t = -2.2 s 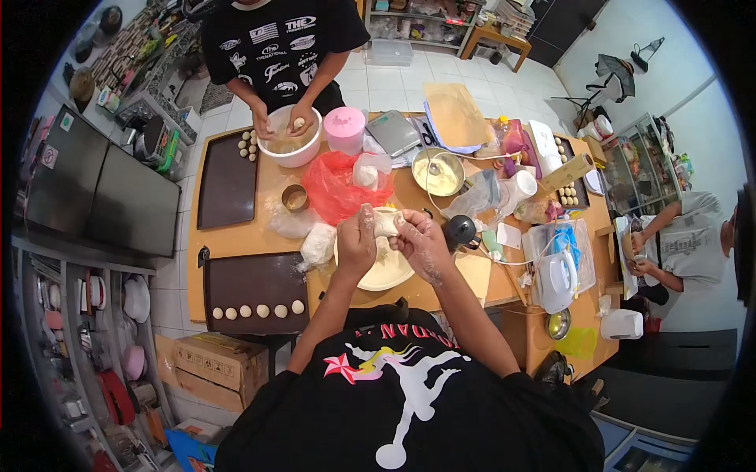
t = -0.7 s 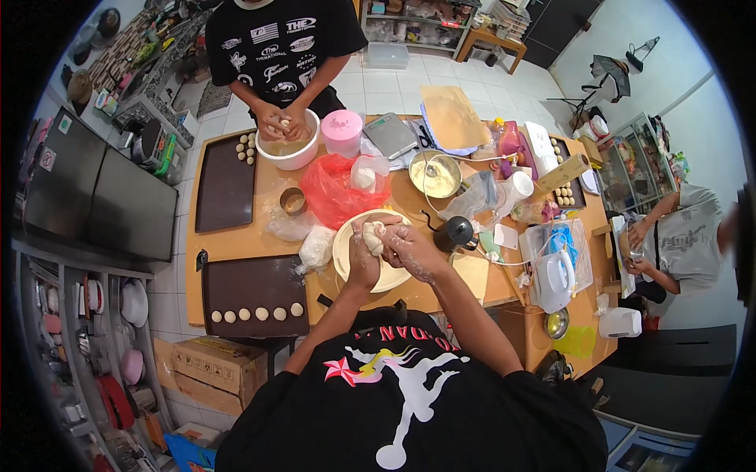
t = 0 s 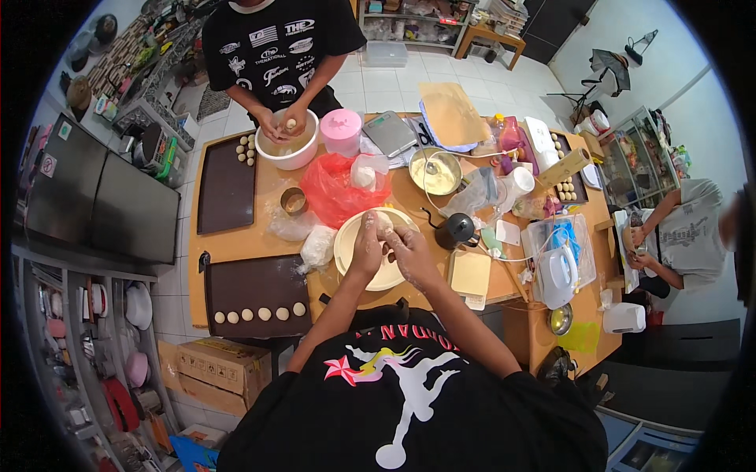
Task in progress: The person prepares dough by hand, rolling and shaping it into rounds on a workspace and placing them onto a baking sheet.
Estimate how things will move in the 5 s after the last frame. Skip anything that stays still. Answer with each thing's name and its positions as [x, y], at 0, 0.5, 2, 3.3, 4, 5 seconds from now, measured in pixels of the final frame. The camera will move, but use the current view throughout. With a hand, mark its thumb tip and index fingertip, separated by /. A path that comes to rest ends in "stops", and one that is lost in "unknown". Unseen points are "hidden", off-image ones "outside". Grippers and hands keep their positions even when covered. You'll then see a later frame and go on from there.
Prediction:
small ball of dough: [382, 224] [381, 232] [380, 225] hidden hidden [363, 231]
left hand: [371, 215]/[385, 225] [364, 212]/[383, 228] [358, 211]/[377, 219] [350, 206]/[366, 198] [358, 212]/[368, 204] [351, 203]/[367, 210]
right hand: [385, 232]/[378, 238] [391, 229]/[392, 230] [374, 240]/[380, 229] [379, 247]/[398, 226] [410, 210]/[411, 210] [412, 209]/[400, 219]

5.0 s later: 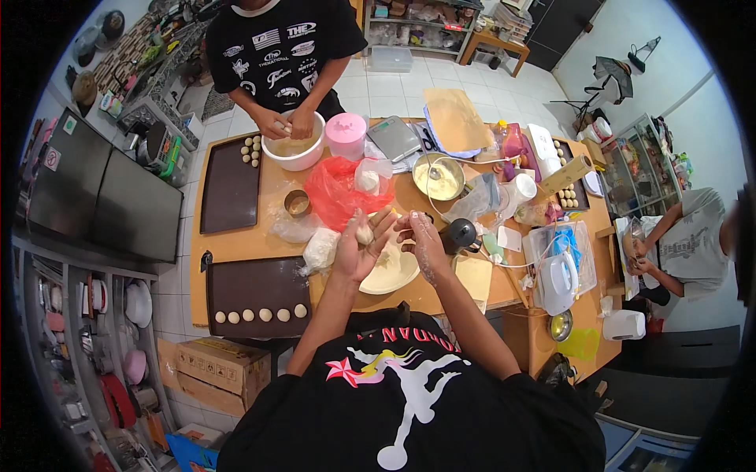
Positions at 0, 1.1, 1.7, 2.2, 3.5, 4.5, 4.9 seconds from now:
left hand: [354, 206]/[369, 213] [367, 215]/[373, 215] [357, 209]/[370, 221] [368, 212]/[378, 219] [358, 215]/[367, 213] [351, 215]/[383, 202] [372, 222]/[411, 214]
right hand: [414, 213]/[402, 222] [421, 212]/[405, 223] [424, 210]/[406, 221] [427, 211]/[407, 223] [426, 209]/[405, 222] [363, 237]/[357, 207] [379, 242]/[390, 209]

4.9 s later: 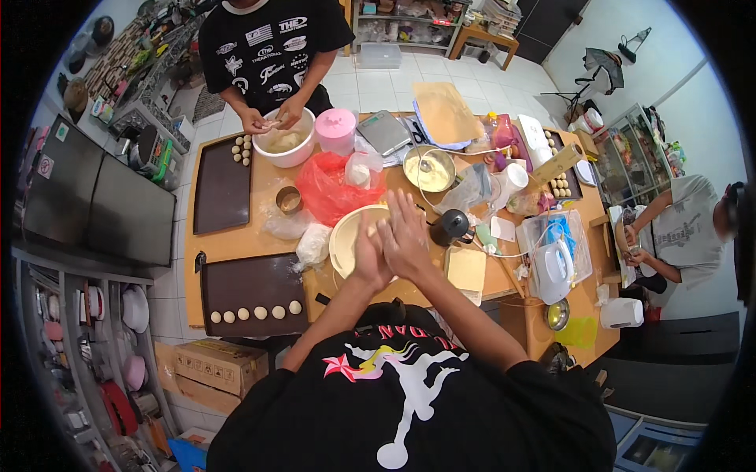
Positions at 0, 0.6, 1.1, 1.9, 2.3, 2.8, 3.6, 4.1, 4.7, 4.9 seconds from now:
left hand: [365, 214]/[404, 205] [348, 220]/[396, 211] [364, 215]/[411, 217] [349, 215]/[398, 206] [342, 208]/[391, 202] [345, 212]/[380, 196] [351, 210]/[401, 212] [344, 211]/[392, 201] [348, 207]/[400, 202] [334, 202]/[381, 191]
right hand: [373, 233]/[383, 201] [347, 253]/[352, 216] [353, 251]/[362, 211] [356, 237]/[366, 202] [358, 239]/[354, 203] [359, 225]/[364, 192] [368, 209]/[364, 186] [348, 236]/[354, 203] [363, 222]/[355, 194] [357, 237]/[353, 207]

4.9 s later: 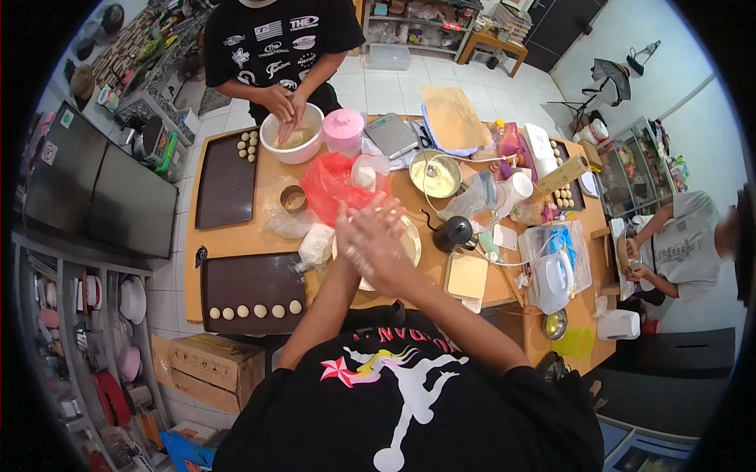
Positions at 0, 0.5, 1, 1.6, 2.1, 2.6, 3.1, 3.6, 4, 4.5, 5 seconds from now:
left hand: [340, 204]/[387, 195] [352, 210]/[403, 205] [353, 212]/[400, 205] [349, 206]/[395, 196] [364, 212]/[414, 206] [360, 216]/[397, 211] [359, 214]/[398, 208] [356, 212]/[391, 204] [363, 223]/[387, 209] [347, 209]/[385, 197] [355, 206]/[399, 197]
right hand: [361, 241]/[359, 211] [362, 242]/[351, 213] [357, 243]/[360, 211] [364, 237]/[356, 209] [349, 243]/[351, 216] [365, 226]/[362, 205] [365, 238]/[363, 213] [362, 248]/[355, 220] [370, 240]/[364, 216] [368, 249]/[359, 227] [366, 244]/[362, 218]

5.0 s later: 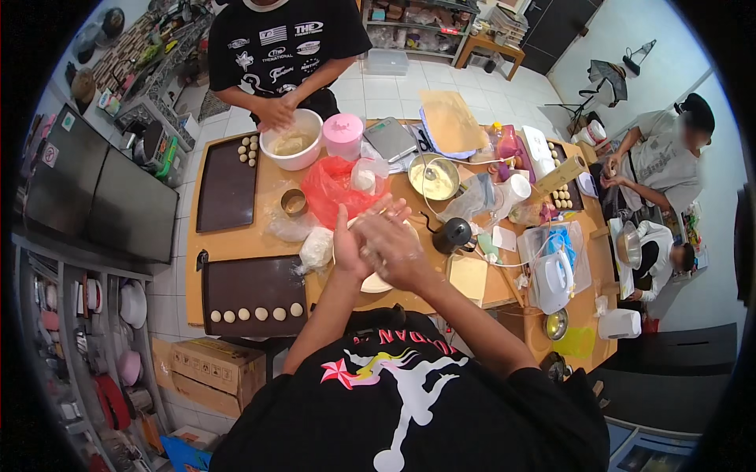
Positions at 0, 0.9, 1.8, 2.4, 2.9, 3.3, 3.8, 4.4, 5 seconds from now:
left hand: [355, 208]/[397, 199] [359, 219]/[403, 215] [348, 213]/[387, 204] [356, 216]/[393, 209] [351, 218]/[391, 208] [342, 213]/[400, 206] [346, 217]/[407, 208] [361, 209]/[408, 201] [365, 212]/[418, 208]
right hand: [365, 245]/[361, 220] [355, 256]/[352, 233] [360, 246]/[352, 222] [356, 245]/[352, 218] [365, 247]/[364, 224] [352, 261]/[351, 228] [348, 275]/[345, 227] [355, 249]/[356, 206] [362, 238]/[374, 210]

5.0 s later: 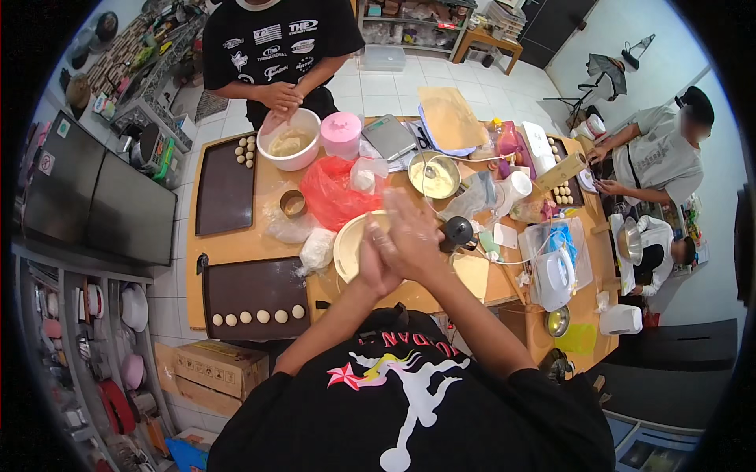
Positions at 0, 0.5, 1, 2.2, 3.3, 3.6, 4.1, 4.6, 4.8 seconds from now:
small ball of dough: hidden [381, 245] [387, 246] [465, 260] [473, 274] stops
left hand: [367, 213]/[421, 208] [361, 213]/[397, 211] [367, 214]/[401, 212] [454, 252]/[460, 253] [470, 265]/[469, 268] [471, 263]/[470, 268] [446, 249]/[451, 253] stops
right hand: [364, 240]/[376, 211] [393, 232]/[388, 210] [391, 266]/[391, 236] [461, 273]/[470, 253] [468, 281]/[474, 272] [468, 283]/[477, 270] [492, 293]/[497, 287] [490, 299]/[493, 294] [491, 300]/[494, 296]

